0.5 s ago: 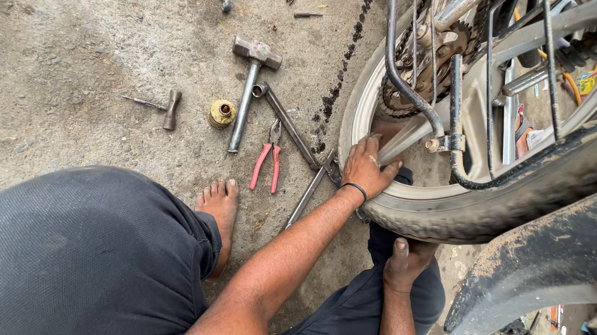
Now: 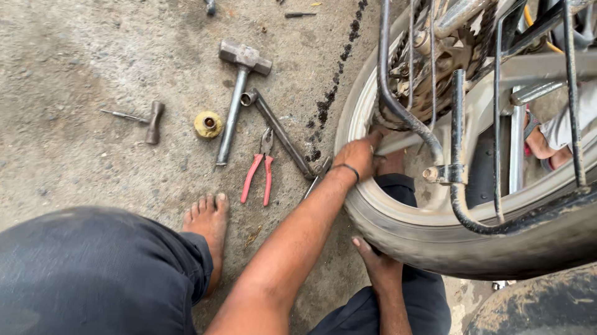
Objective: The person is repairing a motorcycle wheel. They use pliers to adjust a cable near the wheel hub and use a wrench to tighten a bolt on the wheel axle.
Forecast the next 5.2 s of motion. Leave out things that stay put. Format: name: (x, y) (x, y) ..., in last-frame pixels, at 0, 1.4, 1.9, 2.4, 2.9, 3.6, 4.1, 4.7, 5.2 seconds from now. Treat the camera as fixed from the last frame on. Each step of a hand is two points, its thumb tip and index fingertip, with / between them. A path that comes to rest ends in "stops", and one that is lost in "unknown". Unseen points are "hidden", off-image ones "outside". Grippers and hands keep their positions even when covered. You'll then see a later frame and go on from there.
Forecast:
motorcycle rear wheel: (476, 149) (493, 112) (478, 124) (470, 136) (460, 137) (458, 151) (459, 149) (453, 157) (456, 155)
long steel socket wrench: (318, 180) (318, 180) (318, 180) (318, 180) (314, 186) (309, 192) (299, 211) stops
left hand: (385, 160)/(382, 137) (418, 170)/(403, 154) (388, 173)/(372, 149) (376, 176)/(367, 150) (319, 159)/(310, 149) (306, 195)/(300, 185) (300, 181)/(294, 172) (298, 174)/(291, 166) (305, 163)/(297, 145)
right hand: (354, 241)/(370, 227) (393, 242)/(433, 223) (385, 243)/(418, 227) (371, 240)/(399, 228) (396, 244)/(407, 247) (373, 243)/(413, 229) (370, 244)/(414, 229) (367, 246)/(396, 230) (367, 248)/(398, 231)

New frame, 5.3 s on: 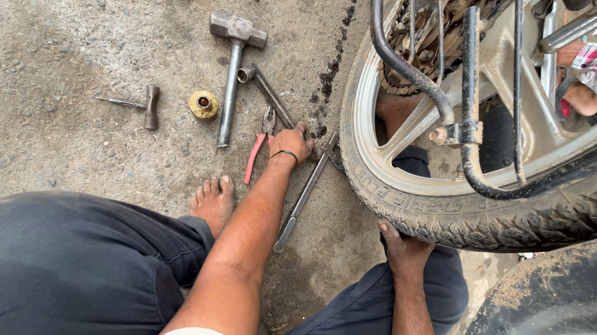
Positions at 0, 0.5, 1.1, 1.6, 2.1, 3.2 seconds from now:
motorcycle rear wheel: (473, 119) (482, 109) (489, 104) (494, 87) (494, 91) (498, 83)
long steel socket wrench: (307, 191) (320, 166) (312, 165) (311, 81) hidden (347, 55)
dark L-shaped socket wrench: (283, 112) (290, 133) stops
left hand: (313, 142)/(303, 127) (327, 153)/(333, 146) (313, 156)/(310, 166) (308, 93)/(310, 75) (352, 77)/(345, 30) (343, 107)/(332, 90)
right hand: (380, 222)/(413, 204) (379, 218)/(417, 199) (379, 213)/(409, 197) (379, 204)/(408, 189) (378, 206)/(409, 191) (378, 198)/(404, 185)

